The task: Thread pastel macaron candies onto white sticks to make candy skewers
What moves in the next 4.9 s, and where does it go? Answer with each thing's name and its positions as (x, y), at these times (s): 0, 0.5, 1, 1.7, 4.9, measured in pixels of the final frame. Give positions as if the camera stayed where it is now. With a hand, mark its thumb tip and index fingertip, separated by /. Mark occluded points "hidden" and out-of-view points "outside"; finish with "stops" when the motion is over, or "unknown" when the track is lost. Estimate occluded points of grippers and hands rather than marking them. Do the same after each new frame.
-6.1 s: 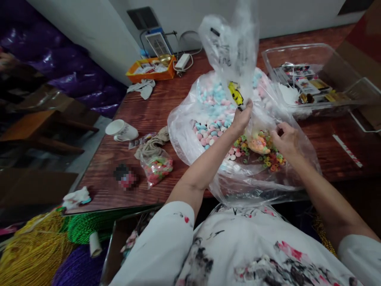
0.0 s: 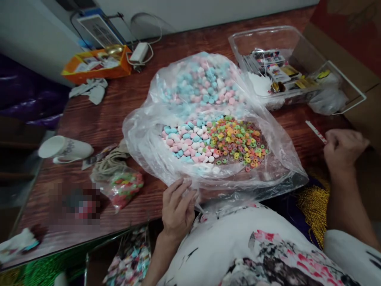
large clear plastic bag of candies: (208, 131) (197, 133) (194, 128) (192, 125) (187, 133)
left hand: (194, 196)/(198, 193) (223, 193)/(232, 180) (231, 178)/(241, 174) (219, 176)/(225, 174) (194, 192)/(196, 187)
right hand: (331, 139)/(325, 137) (244, 172)/(240, 157) (274, 170)/(286, 153) (255, 146)/(252, 132) unknown

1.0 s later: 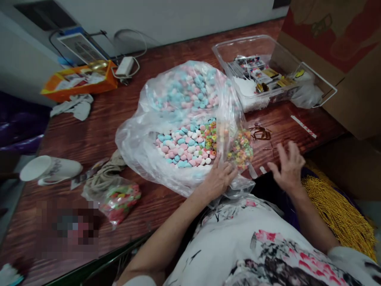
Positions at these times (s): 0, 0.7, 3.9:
large clear plastic bag of candies: (188, 131) (186, 128) (181, 137)
left hand: (229, 176)/(238, 172) (217, 176)/(223, 173) (194, 194)/(196, 188)
right hand: (268, 163)/(276, 146) (247, 143)/(244, 131) unknown

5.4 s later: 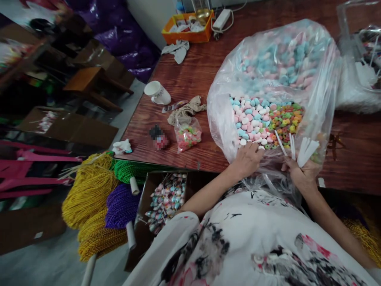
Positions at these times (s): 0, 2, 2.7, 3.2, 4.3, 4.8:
bunch of white sticks: (304, 151) (290, 155) (290, 155) (302, 152) (294, 160) (291, 159)
white macaron candy: hidden (257, 140) (262, 142) (271, 142) (262, 144) (270, 147)
left hand: (258, 156)/(260, 154) (258, 142)/(257, 139) (263, 146)/(260, 140) (269, 148)/(276, 142) (265, 144)/(263, 140) (271, 155)/(268, 144)
right hand: (287, 157)/(283, 156) (278, 167)/(278, 167) (279, 165)/(282, 173) (282, 160)/(281, 165) (282, 169)/(284, 178) (283, 168)/(283, 175)

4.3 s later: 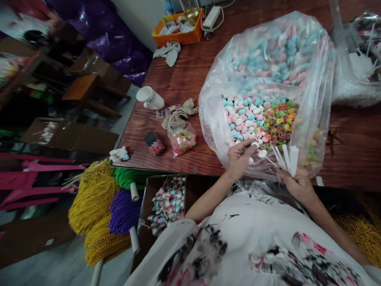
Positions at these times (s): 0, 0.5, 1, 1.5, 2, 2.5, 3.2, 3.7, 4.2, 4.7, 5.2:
bunch of white sticks: (289, 160) (286, 160) (289, 161) (309, 153) (298, 155) (289, 156) (285, 157) (291, 155) (292, 154) (286, 157) (281, 159)
white macaron candy: (255, 145) (263, 149) (266, 149) (289, 155) (282, 156) (276, 157) (271, 157) (276, 157) (279, 157) (276, 160) (272, 162)
orange candy ring: hidden hidden hidden hidden hidden hidden (266, 146) (272, 153) (276, 153) (272, 155) (268, 158)
left hand: (258, 146)/(257, 141) (264, 156)/(261, 145) (270, 156)/(266, 144) (280, 154)/(284, 146) (269, 138)/(269, 139) (267, 145)/(268, 142) (268, 143)/(267, 141) (260, 157)/(262, 156) (249, 155)/(250, 152) (252, 150)/(255, 147) (260, 154)/(256, 144)
right hand: (277, 170)/(280, 178) (278, 168)/(279, 176) (277, 171)/(277, 176) (288, 163)/(291, 173) unknown

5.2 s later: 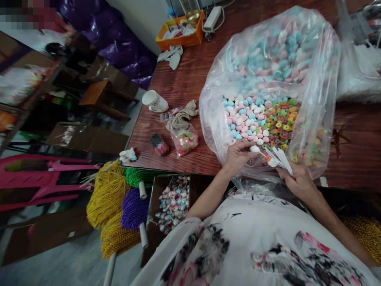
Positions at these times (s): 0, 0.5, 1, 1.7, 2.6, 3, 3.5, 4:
bunch of white sticks: (282, 160) (286, 162) (281, 161) (277, 157) (301, 156) (315, 152) (318, 155) (298, 159)
white macaron candy: (273, 162) (274, 164) (273, 162) hidden hidden (294, 156) (295, 158) (282, 161)
white macaron candy: (255, 149) (255, 150) (255, 150) hidden (283, 157) (290, 147) (291, 147) (277, 153)
orange candy ring: (269, 158) (270, 161) (269, 159) hidden hidden (292, 152) (293, 153) (280, 158)
left hand: (260, 155)/(256, 144) (260, 156)/(257, 147) (259, 154)/(257, 147) (260, 159)/(267, 148) (279, 163)/(288, 154) (252, 132)/(256, 133) (265, 139)/(270, 139) (274, 141)/(272, 137)
right hand: (278, 169)/(278, 172) (280, 171)/(277, 171) (277, 170)/(276, 172) (269, 165)/(269, 172) (283, 165)/(285, 172) (292, 162)/(296, 174) (294, 163)/(296, 174) (284, 167)/(287, 176)

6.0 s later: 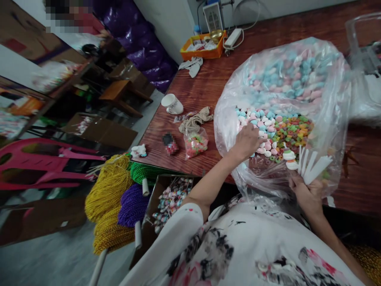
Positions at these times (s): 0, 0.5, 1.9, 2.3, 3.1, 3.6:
bunch of white sticks: (311, 167) (299, 170) (291, 173) (287, 174) (337, 189) hidden
white macaron candy: (292, 165) (285, 168) (276, 171) (277, 167) (314, 179) hidden
white macaron candy: (289, 156) (280, 159) (271, 163) (271, 160) (306, 169) hidden
white macaron candy: hidden hidden (266, 150) (268, 150) (297, 158) hidden
orange candy ring: (291, 161) (283, 164) (274, 167) (274, 164) (310, 174) hidden
left hand: (264, 138)/(257, 134) (264, 135)/(265, 132) (269, 158)/(265, 150) (269, 152)/(269, 147) (286, 165)/(290, 157) (259, 139)/(258, 142)
right hand: (290, 172)/(295, 187) (287, 176)/(290, 189) (279, 180)/(284, 191) (279, 176)/(277, 180) (314, 190)/(313, 190) unknown

